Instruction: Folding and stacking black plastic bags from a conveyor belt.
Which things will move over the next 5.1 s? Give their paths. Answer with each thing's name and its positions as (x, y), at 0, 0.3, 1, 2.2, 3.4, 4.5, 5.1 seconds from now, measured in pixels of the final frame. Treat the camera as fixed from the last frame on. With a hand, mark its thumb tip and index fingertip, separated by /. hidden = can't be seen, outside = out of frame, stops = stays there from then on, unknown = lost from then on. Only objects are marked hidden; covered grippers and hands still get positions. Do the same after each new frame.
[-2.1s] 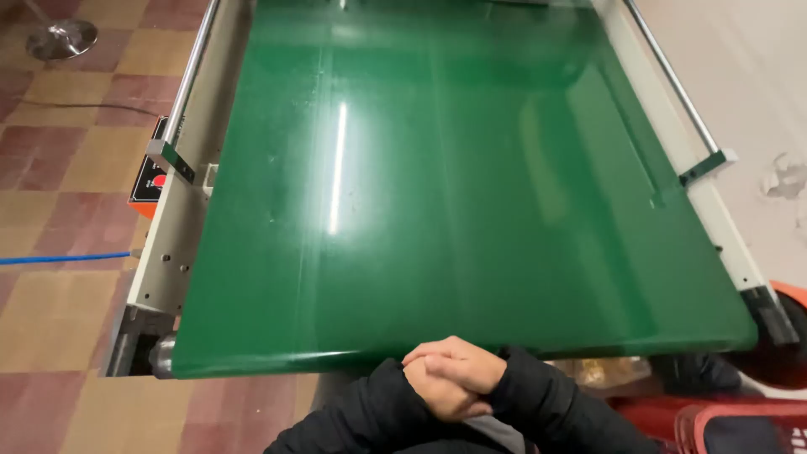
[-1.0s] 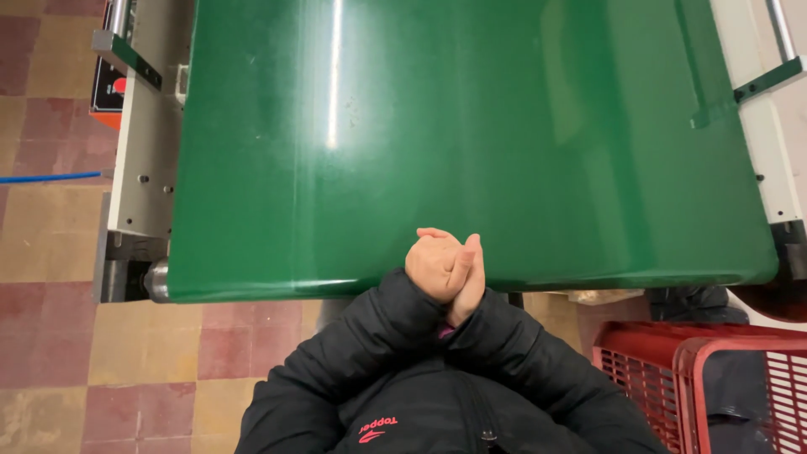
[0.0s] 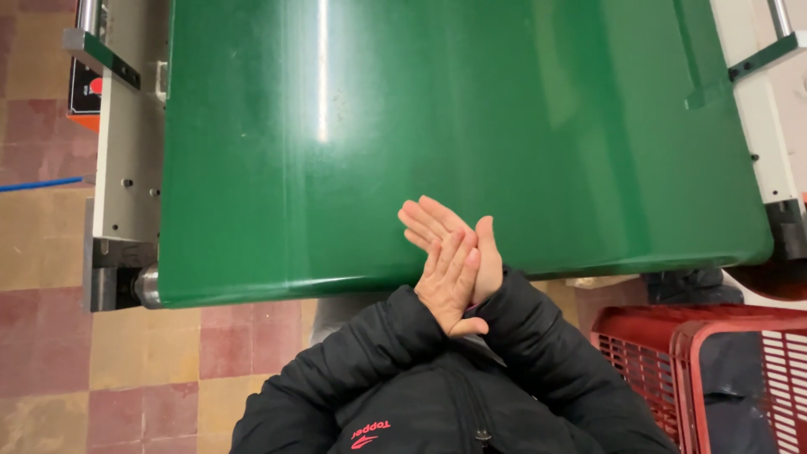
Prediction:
black plastic bag: hidden hidden hidden (377, 75) (370, 159) (401, 184) (393, 160)
left hand: (490, 330)/(473, 252) (471, 314)/(453, 224) (374, 264)/(359, 265) (390, 293)/(371, 243) (297, 288)/(299, 279) (322, 111)/(313, 105) (318, 95)/(325, 82)
right hand: (482, 220)/(417, 205) (460, 265)/(429, 236) (521, 257)/(538, 232) (478, 267)/(516, 214) (434, 256)/(423, 247) (450, 116)/(469, 67) (431, 82)/(430, 68)

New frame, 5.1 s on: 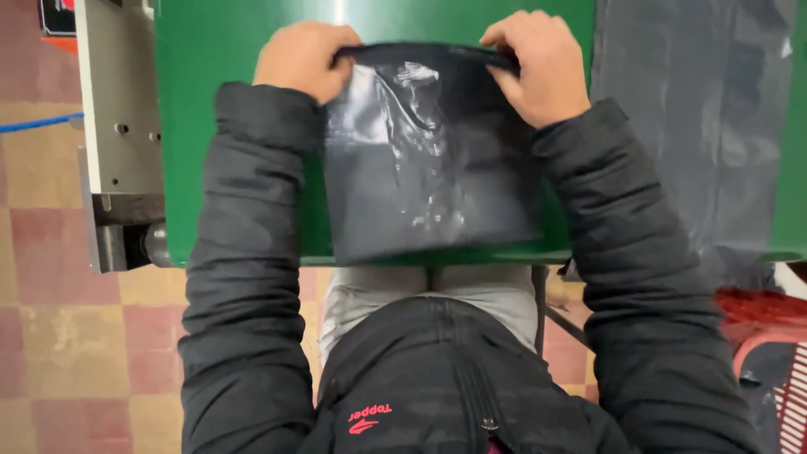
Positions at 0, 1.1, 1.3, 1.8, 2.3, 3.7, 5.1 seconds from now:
black plastic bag: (431, 151) (427, 153) (434, 160) (420, 155) (355, 168) stops
black plastic bag: (691, 120) (691, 120) (691, 120) (691, 120) (650, 162) (565, 101) (611, 157)
left hand: (346, 71)/(357, 53) (406, 224)/(382, 143) (375, 236)/(372, 212) (378, 166)/(358, 172) (582, 263)/(632, 252) (504, 98)/(492, 63) (568, 214)/(553, 205)
right hand: (494, 68)/(495, 51) (480, 156)/(506, 98) (421, 241)/(421, 182) (476, 208)/(458, 190) (609, 277)/(617, 245) (653, 37)/outside (560, 227)/(565, 198)

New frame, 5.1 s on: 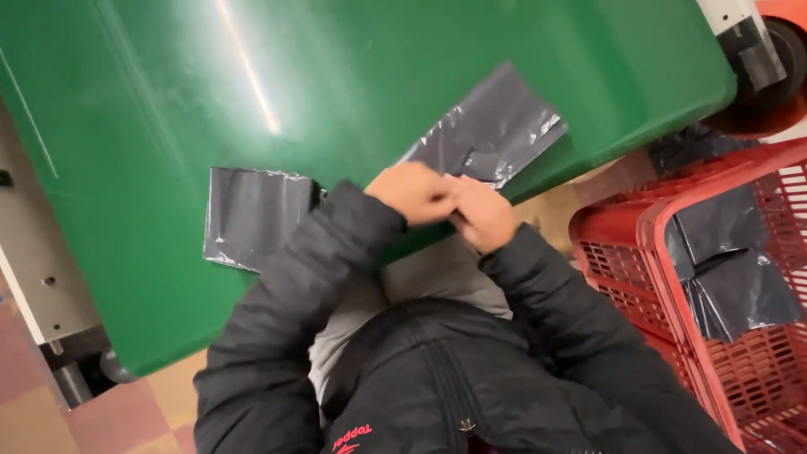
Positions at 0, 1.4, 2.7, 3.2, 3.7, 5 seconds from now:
black plastic bag: (256, 218) (270, 199) (797, 277) hidden hidden hidden
black plastic bag: (485, 136) (257, 195) outside (704, 240) hidden hidden
black plastic bag: hidden hidden hidden hidden (215, 154) (313, 133)
left hand: (452, 200)/(441, 196) (207, 188)/(191, 184) (350, 217)/(337, 202) (326, 233)/(320, 232) (368, 278)/(342, 239) (227, 138)/(217, 155)
right hand: (450, 214)/(439, 187) (282, 216)/(280, 192) outside (720, 248)/(749, 251) (468, 250)/(472, 197) (383, 65)/(389, 68)

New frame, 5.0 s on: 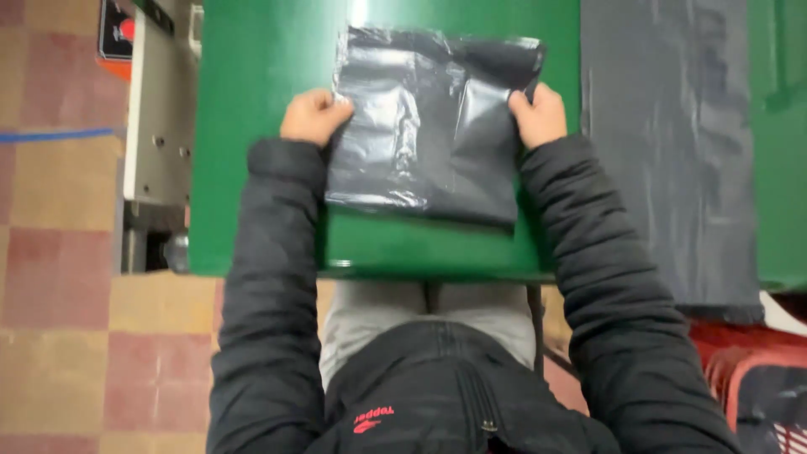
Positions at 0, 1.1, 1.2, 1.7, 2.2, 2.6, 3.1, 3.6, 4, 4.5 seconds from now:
black plastic bag: (431, 129) (420, 153) (421, 156) (425, 166) (438, 174) (421, 176) (326, 186) stops
black plastic bag: (668, 145) (668, 145) (668, 145) (668, 145) (668, 145) (668, 145) (715, 200) (683, 175) (611, 144) (578, 115)
left hand: (349, 105)/(331, 117) (304, 106)/(354, 97) (298, 105)/(353, 110) (357, 215)/(357, 186) (394, 164)/(403, 197) (384, 165)/(363, 174) (511, 255)/(531, 194) (569, 261)/(596, 251) (507, 110)/(503, 119) (486, 124)/(475, 112)
right hand: (518, 89)/(520, 94) (481, 157)/(482, 155) (480, 187)/(478, 186) (466, 215)/(462, 196) (439, 239)/(435, 224) (463, 223)/(459, 212) (607, 286)/(611, 263) (685, 280)/(714, 277) (706, 111)/(715, 101) (653, 71)/(668, 66)

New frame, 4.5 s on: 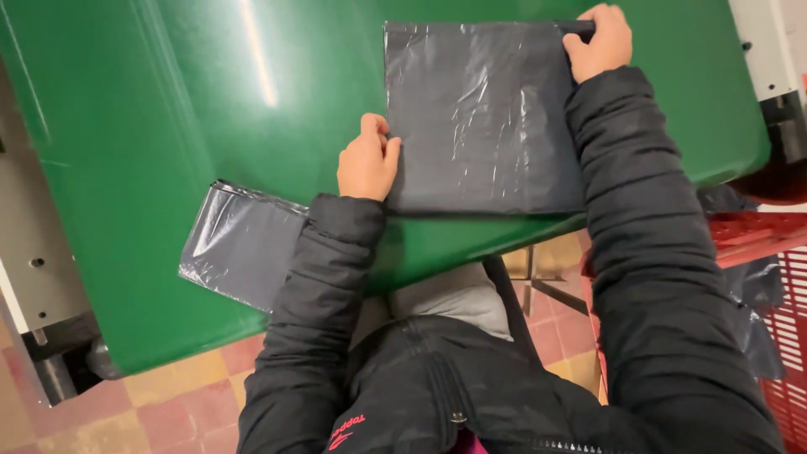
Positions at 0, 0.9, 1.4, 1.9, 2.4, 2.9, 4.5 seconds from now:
black plastic bag: (242, 245) (242, 245) (242, 245) (242, 245) (242, 245) (285, 209) (643, 308)
black plastic bag: (485, 120) (467, 164) (491, 193) (505, 203) (518, 210) (278, 213) (673, 314)
left hand: (397, 140)/(383, 130) (331, 115)/(397, 117) (413, 225)/(414, 216) (454, 159)/(458, 200) (482, 187)/(474, 186) (225, 209)/(198, 199) (293, 218)/(296, 211)
right hand: (571, 36)/(585, 28) (543, 193)/(539, 184) (523, 243)/(523, 226) (521, 245)/(520, 229) (525, 242)/(527, 221) (307, 240)/(319, 210) (663, 335)/(662, 336)

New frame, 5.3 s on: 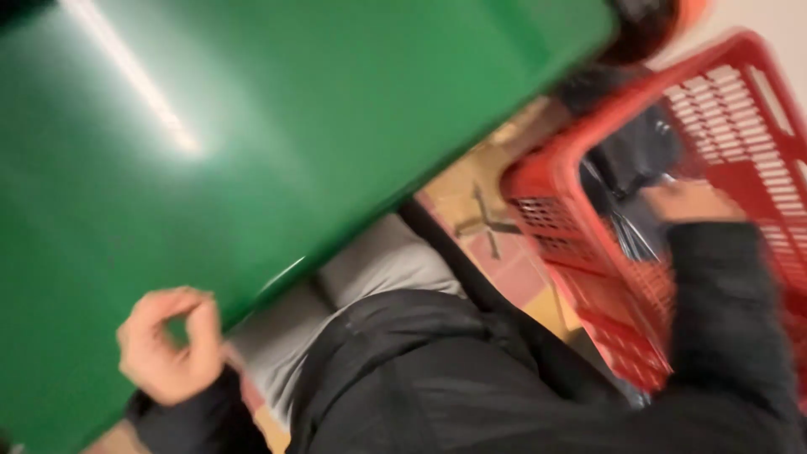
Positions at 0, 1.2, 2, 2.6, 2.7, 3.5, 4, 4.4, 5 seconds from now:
black plastic bag: hidden (79, 286) (145, 180) (109, 186) (91, 190) (69, 277) (96, 288) (143, 231) (64, 279)
black plastic bag: hidden (336, 6) (336, 6) (336, 6) (336, 6) (336, 6) (336, 6) (336, 6) (359, 8)
left hand: (198, 297)/(179, 298) (157, 444)/(153, 417) (63, 167)/(46, 165) (107, 178)/(102, 162) (66, 186)/(106, 162) (112, 318)/(44, 302) (181, 327)/(178, 319) (141, 235)/(144, 240) (246, 221)/(196, 167)
right hand: (625, 214)/(615, 207) (313, 316)/(287, 315) (197, 73)/(205, 58) (176, 91)/(167, 69) (139, 91)/(125, 73) (239, 225)/(220, 231) (191, 319)/(151, 312) (231, 226)/(217, 216) (397, 150)/(387, 166)

